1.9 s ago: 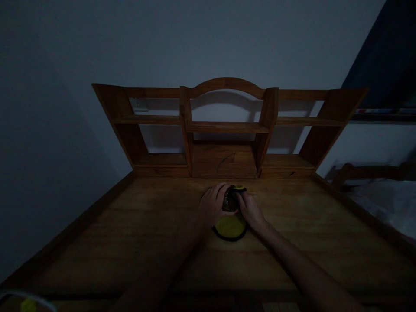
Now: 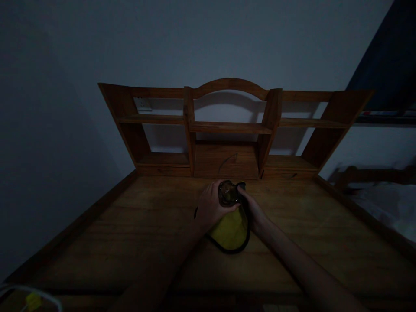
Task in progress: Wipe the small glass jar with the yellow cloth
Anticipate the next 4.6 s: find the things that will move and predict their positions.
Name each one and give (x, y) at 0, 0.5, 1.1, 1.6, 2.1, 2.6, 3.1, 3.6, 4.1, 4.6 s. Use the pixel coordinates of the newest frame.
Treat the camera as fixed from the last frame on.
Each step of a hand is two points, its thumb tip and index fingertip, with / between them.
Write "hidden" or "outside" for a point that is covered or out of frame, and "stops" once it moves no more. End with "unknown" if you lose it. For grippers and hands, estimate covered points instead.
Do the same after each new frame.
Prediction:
small glass jar: (227, 194) (226, 193) (230, 199) (231, 200) (232, 201) (228, 197) (231, 201) stops
left hand: (237, 204)/(225, 182) (236, 203)/(224, 182) (240, 212)/(232, 186) (237, 212)/(233, 187) (239, 212)/(234, 188) (234, 208)/(229, 186) (239, 213)/(234, 188) (240, 214)/(234, 189) stops
right hand: (239, 188)/(229, 190) (237, 190)/(229, 192) (234, 197)/(230, 196) (234, 196)/(231, 189) (237, 195)/(234, 196) (237, 197)/(234, 186) (236, 198)/(234, 195) (236, 199)/(233, 192) (236, 197)/(233, 192) (236, 196)/(236, 197)

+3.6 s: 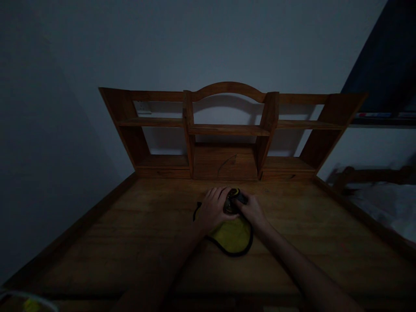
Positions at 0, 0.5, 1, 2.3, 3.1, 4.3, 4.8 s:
small glass jar: (230, 202) (231, 203) (230, 203) (223, 194) (231, 202) stops
left hand: (239, 216)/(233, 190) (240, 216)/(234, 191) (240, 216)/(233, 191) (233, 201)/(220, 183) (235, 215)/(237, 190) (237, 214)/(235, 189) (236, 213)/(232, 188)

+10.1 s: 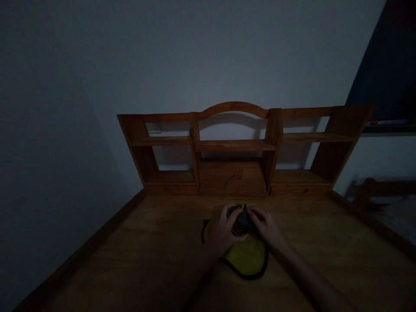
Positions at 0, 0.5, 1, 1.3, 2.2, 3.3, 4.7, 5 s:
left hand: (246, 235)/(244, 211) (248, 241)/(247, 214) stops
right hand: (250, 212)/(244, 212) (246, 217)/(241, 210) (246, 222)/(241, 213) stops

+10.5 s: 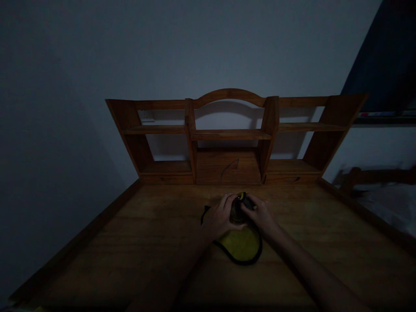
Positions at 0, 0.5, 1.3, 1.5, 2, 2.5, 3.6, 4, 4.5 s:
right hand: (243, 204)/(241, 197) (245, 201)/(245, 207) (241, 206)/(238, 199) (242, 208)/(237, 200) (241, 209)/(236, 202) (241, 207)/(236, 203) (242, 206)/(236, 203) (241, 208)/(238, 196) (241, 206)/(238, 197)

